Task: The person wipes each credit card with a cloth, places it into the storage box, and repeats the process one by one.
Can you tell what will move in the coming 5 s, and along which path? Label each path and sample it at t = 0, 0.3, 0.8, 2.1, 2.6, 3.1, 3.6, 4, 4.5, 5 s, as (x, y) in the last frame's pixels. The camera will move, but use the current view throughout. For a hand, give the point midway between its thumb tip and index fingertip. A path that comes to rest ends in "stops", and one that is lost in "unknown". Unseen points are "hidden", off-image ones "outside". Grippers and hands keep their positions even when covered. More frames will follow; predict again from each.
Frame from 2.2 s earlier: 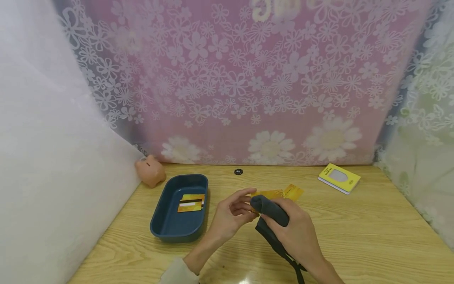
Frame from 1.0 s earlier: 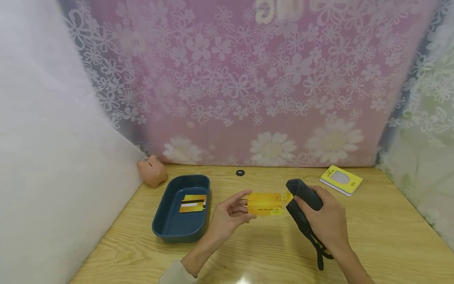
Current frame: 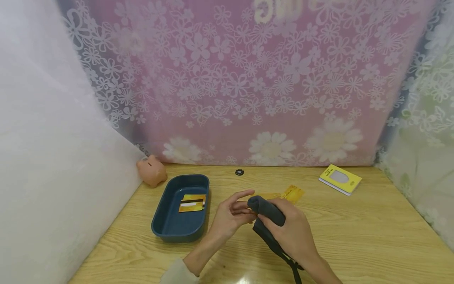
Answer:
dark cloth: (268, 220) (270, 218) (281, 213) (274, 218) (274, 218) (290, 211) (293, 207) stops
gold credit card: (266, 198) (268, 199) (263, 206) (267, 200) (259, 207) (263, 207) (260, 205) (255, 210) (256, 214) (257, 203)
left hand: (260, 203) (261, 204) (259, 205) (260, 202) (261, 206) (256, 205) (253, 201) (251, 206) (249, 210) (250, 203)
right hand: (267, 210) (268, 208) (282, 203) (271, 209) (272, 208) (290, 201) (293, 196) stops

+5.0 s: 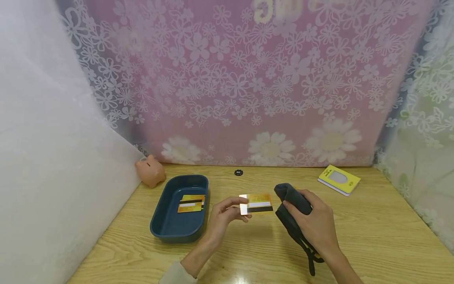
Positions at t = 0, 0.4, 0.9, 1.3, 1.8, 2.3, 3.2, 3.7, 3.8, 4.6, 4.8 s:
dark cloth: (292, 208) (291, 209) (283, 213) (271, 220) (267, 220) (285, 212) (272, 220) (270, 221) (273, 219) (302, 209) (297, 211)
gold credit card: (256, 204) (255, 201) (259, 201) (262, 198) (265, 199) (262, 205) (266, 200) (268, 201) (263, 207) stops
left hand: (249, 204) (249, 199) (253, 201) (257, 203) (258, 205) (256, 206) (260, 204) (262, 206) (261, 206) (258, 206) (257, 205)
right hand: (292, 198) (291, 198) (283, 203) (269, 209) (266, 210) (286, 202) (270, 210) (268, 211) (271, 209) (302, 197) (296, 200)

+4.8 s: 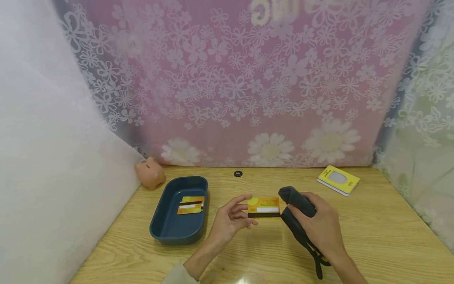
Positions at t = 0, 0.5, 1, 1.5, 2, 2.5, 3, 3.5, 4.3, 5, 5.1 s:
dark cloth: (297, 211) (269, 225) (285, 217) (306, 212) (324, 212) (331, 211) (333, 213) stops
gold credit card: (264, 208) (268, 203) (263, 210) (256, 205) (222, 195) (191, 188) (192, 202) stops
left hand: (257, 206) (260, 208) (257, 209) (249, 202) (215, 194) (186, 189) (185, 199) (188, 201) (189, 200) (207, 187) (212, 185)
right hand: (296, 200) (267, 215) (285, 206) (305, 201) (323, 201) (331, 199) (333, 200) stops

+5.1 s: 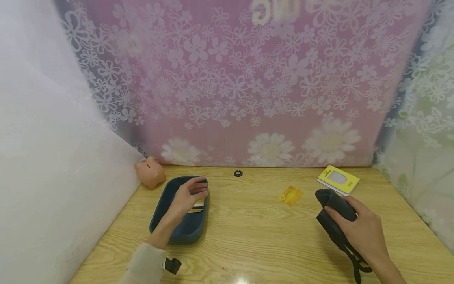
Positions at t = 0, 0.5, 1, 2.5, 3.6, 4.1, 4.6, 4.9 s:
dark cloth: (334, 215) (334, 216) (334, 216) (341, 217) (343, 217) (328, 214) (300, 211) (281, 217)
gold credit card: (291, 196) (291, 196) (291, 196) (295, 198) (292, 201) (284, 203) (265, 204) (259, 207)
left hand: (212, 184) (244, 186) (267, 192) (293, 200) (287, 198) (278, 199) (261, 203) (258, 205)
right hand: (334, 202) (334, 203) (334, 203) (341, 205) (344, 204) (327, 200) (297, 199) (278, 205)

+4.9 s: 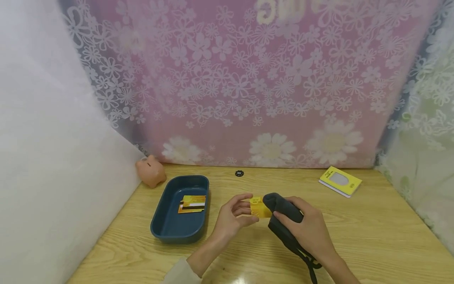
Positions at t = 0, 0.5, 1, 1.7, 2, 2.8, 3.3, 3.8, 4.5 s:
dark cloth: (284, 218) (274, 223) (284, 219) (307, 214) (289, 221) (280, 223) (298, 217) (294, 218) (274, 225)
gold credit card: (262, 207) (268, 204) (266, 212) (269, 213) (267, 213) (263, 213) (268, 212) (269, 212) (273, 205)
right hand: (281, 206) (271, 213) (282, 208) (305, 202) (287, 209) (277, 211) (297, 205) (292, 207) (273, 216)

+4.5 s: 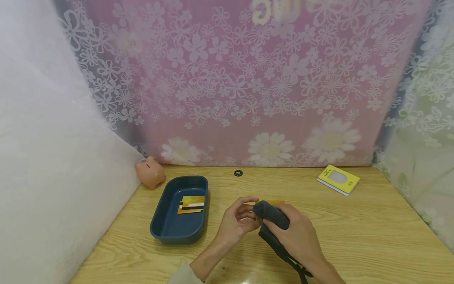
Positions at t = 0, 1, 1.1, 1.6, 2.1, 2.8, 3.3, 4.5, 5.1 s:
dark cloth: (273, 224) (301, 216) (301, 216) (300, 216) (300, 216) (298, 215) (286, 217) (280, 219) (300, 213)
gold credit card: (271, 204) (267, 215) (265, 215) (260, 216) (260, 211) (264, 206) (264, 206) (264, 211) (267, 210)
left hand: (265, 210) (260, 211) (258, 211) (256, 212) (254, 209) (257, 204) (260, 205) (262, 209) (261, 209)
right hand: (271, 214) (300, 204) (299, 204) (298, 204) (299, 204) (297, 203) (283, 207) (280, 209) (300, 201)

